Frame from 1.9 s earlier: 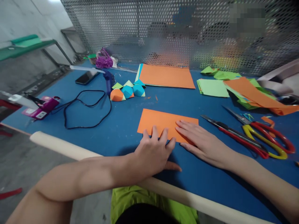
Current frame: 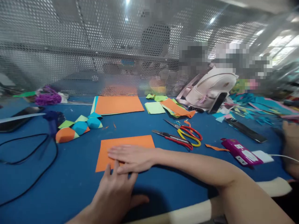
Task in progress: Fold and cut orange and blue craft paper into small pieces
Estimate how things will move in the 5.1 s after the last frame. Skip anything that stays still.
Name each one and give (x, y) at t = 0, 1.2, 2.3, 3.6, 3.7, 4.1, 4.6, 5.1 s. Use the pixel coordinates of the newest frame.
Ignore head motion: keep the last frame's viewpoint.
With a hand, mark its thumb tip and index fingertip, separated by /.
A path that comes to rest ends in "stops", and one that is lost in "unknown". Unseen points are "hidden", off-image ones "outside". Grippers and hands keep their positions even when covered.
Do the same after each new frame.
folded orange paper sheet: (126, 151) (129, 151) (129, 151) (128, 151) (129, 152) (131, 151) (131, 151) (136, 152)
left hand: (141, 195)/(134, 167) (146, 201)/(136, 165) (145, 198)/(137, 165) (132, 155)/(129, 157) (134, 154)/(129, 156) (134, 156)/(133, 145) (131, 159)/(126, 142) (110, 147)/(117, 139)
right hand: (111, 176)/(106, 155) (103, 172)/(96, 155) (141, 156)/(135, 136) (137, 153)/(139, 156) (136, 150)/(140, 156) (133, 154)/(129, 142) (136, 156)/(135, 138) (144, 146)/(142, 138)

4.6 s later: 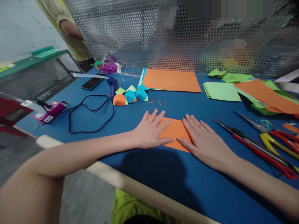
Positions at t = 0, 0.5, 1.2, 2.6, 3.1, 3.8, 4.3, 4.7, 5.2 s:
folded orange paper sheet: (172, 132) (180, 135) (182, 123) (157, 132) (162, 132) (163, 136) (168, 136) stops
red and black utility knife: (254, 147) (254, 147) (254, 147) (245, 137) (242, 134) (239, 135) (241, 134) (238, 135) (238, 144)
left hand: (172, 139)/(169, 121) (154, 120)/(161, 114) (167, 119)/(166, 112) (160, 120)/(159, 114) (166, 121)/(157, 123) (161, 121)/(162, 122) (158, 126)/(168, 125) (160, 123)/(168, 126) (164, 122)/(169, 117)
right hand: (178, 139)/(180, 120) (193, 132)/(191, 122) (194, 138)/(196, 136) (250, 144)/(242, 140) (251, 142)/(239, 132) (249, 143)/(236, 132) (253, 142)/(237, 130) (251, 141)/(234, 131) (251, 148)/(232, 139)

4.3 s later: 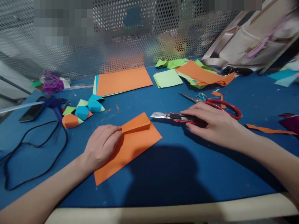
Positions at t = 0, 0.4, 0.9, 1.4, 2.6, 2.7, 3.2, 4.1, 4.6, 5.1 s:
red and black utility knife: (180, 118) (179, 119) (184, 126) (185, 130) (187, 132) (185, 132) (185, 134) (183, 137) stops
left hand: (116, 138)/(123, 134) (115, 135)/(122, 136) (120, 132)/(121, 126) (133, 147)/(143, 131) (134, 148)/(143, 131) (134, 148)/(143, 131) (134, 148)/(143, 131) (135, 147)/(144, 130) (136, 157)/(143, 131) (134, 157)/(144, 135)
right hand: (188, 123)/(177, 116) (187, 122)/(176, 117) (190, 127)/(179, 124) (192, 130)/(181, 125) (194, 134)/(182, 129) (194, 134)/(182, 130) (193, 136)/(181, 131) (191, 137)/(179, 134) (191, 139)/(178, 135) (190, 140)/(177, 135)

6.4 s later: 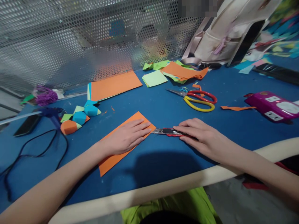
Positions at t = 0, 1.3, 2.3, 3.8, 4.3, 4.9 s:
red and black utility knife: (173, 133) (165, 139) (163, 140) (157, 146) (154, 148) (150, 153)
left hand: (144, 139)/(152, 131) (140, 136)/(152, 131) (137, 139)/(143, 140) unknown
right hand: (182, 136)/(171, 130) (174, 142)/(163, 137) (171, 144)/(162, 137) (166, 149)/(156, 143) (162, 151)/(153, 146) (160, 156)/(149, 151)

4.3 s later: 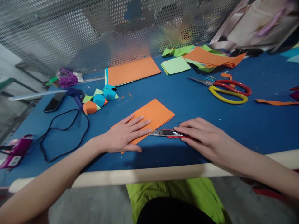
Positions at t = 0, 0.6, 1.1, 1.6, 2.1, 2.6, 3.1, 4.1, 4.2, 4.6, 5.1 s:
red and black utility knife: (173, 133) (168, 137) (163, 140) (158, 143) (156, 143) (154, 143) (155, 146) (148, 150) (148, 150) (144, 153) (140, 157)
left hand: (141, 153)/(152, 130) (141, 152)/(151, 130) (141, 154)/(152, 130) (141, 149)/(152, 131) (134, 137)/(144, 128) (134, 137)/(145, 128) unknown
right hand: (183, 136)/(171, 131) (180, 140)/(168, 135) (176, 143)/(163, 138) (170, 145)/(158, 140) (172, 146)/(161, 140) (170, 147)/(160, 141) (170, 149)/(161, 142) (163, 152)/(154, 147) (163, 153)/(153, 147) (159, 155)/(150, 151) (154, 156)/(147, 154)

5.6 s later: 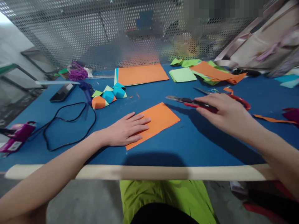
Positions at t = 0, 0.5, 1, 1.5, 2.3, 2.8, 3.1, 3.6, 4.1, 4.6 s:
folded orange paper sheet: (150, 124) (149, 124) (150, 125) (150, 116) (145, 101) (143, 121) (158, 101) (142, 118) (149, 118) (152, 119)
red and black utility knife: (192, 103) (202, 100) stops
left hand: (142, 137)/(149, 129) (142, 129)/(145, 124) (136, 126)/(139, 115) (135, 120)/(133, 109) (118, 108)/(121, 109) (142, 130)/(147, 128) (126, 109)/(129, 106) (135, 110)/(136, 100) (144, 107)/(146, 99) (146, 109)/(145, 104)
right hand: (198, 109)/(190, 103) (177, 107)/(170, 103) (167, 114)/(165, 108) (163, 100)/(166, 95) (164, 97)/(159, 99) (163, 122)/(164, 129) (174, 104)/(170, 108) (165, 141)/(160, 129) (153, 102)/(158, 107) (157, 104)/(155, 105)

